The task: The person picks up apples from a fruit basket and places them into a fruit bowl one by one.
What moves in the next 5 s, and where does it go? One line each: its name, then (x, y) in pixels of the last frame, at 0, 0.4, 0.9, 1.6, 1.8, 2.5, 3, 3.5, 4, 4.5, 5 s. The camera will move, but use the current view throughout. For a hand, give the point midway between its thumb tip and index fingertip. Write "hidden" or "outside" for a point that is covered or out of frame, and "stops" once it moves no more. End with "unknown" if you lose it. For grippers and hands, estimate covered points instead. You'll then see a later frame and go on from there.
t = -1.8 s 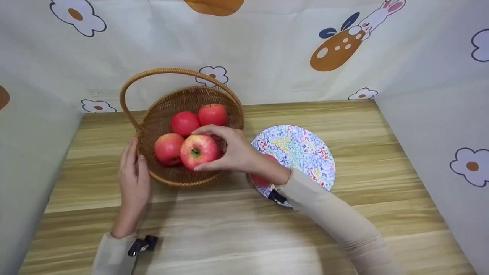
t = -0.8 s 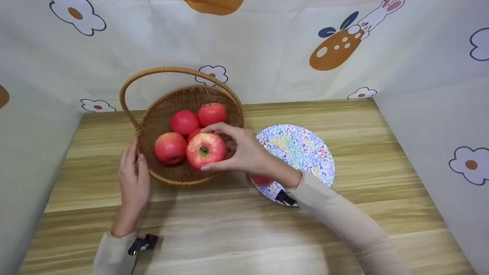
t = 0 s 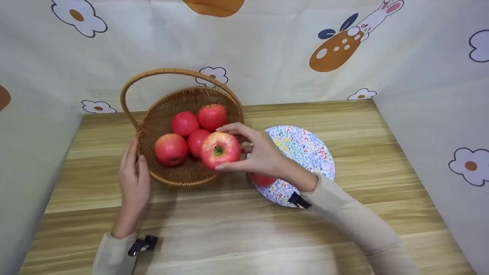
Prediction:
red apple: (221, 150) (228, 150) (237, 148) (246, 144) (249, 142) (257, 137) (261, 134) (264, 133) (264, 134) (266, 134) (268, 137)
right hand: (214, 152) (223, 150) (232, 148) (243, 144) (246, 141) (254, 137) (259, 133) (260, 132) (261, 133) stops

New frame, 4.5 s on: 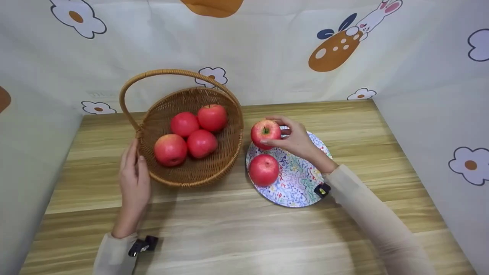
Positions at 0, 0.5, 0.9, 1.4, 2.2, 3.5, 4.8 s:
right hand: (261, 133) (263, 136) (262, 139) (262, 141) (265, 142) (267, 137) (261, 134)

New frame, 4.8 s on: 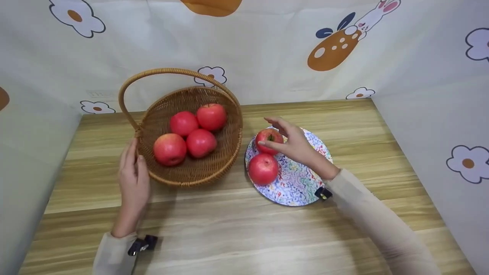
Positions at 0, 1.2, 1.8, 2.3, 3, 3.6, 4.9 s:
right hand: (260, 133) (236, 142) (225, 142) (209, 140) (198, 141) (189, 141) (175, 137)

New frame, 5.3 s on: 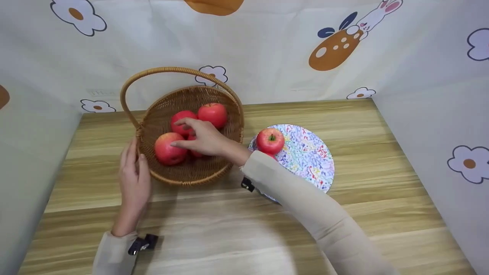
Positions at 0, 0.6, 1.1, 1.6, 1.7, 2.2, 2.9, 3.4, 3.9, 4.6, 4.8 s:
right hand: (171, 137) (167, 140) (166, 142) (170, 144) (170, 145) (168, 151) (168, 153) (169, 154) (168, 154) (169, 150) (170, 150)

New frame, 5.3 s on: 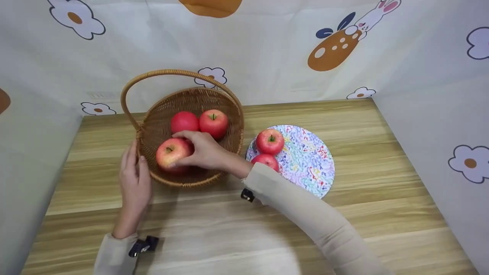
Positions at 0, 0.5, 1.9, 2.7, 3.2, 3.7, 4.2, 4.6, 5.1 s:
red and yellow apple: (173, 155) (176, 155) (184, 155) (192, 158) (194, 161) (200, 161) (205, 163) (209, 166) (212, 170)
right hand: (170, 152) (171, 153) (180, 155) (188, 158) (192, 162) (197, 162) (202, 164) (206, 168) (211, 172)

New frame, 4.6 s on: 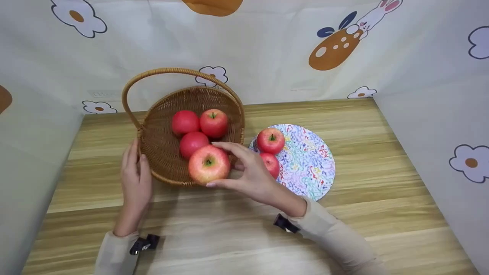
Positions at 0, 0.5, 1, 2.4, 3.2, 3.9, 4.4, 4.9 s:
red and yellow apple: (209, 165) (213, 169) (218, 169) (232, 166) (238, 162) (244, 155) (250, 149) (256, 143)
right hand: (207, 166) (212, 170) (217, 171) (231, 168) (237, 164) (245, 157) (250, 151) (257, 144)

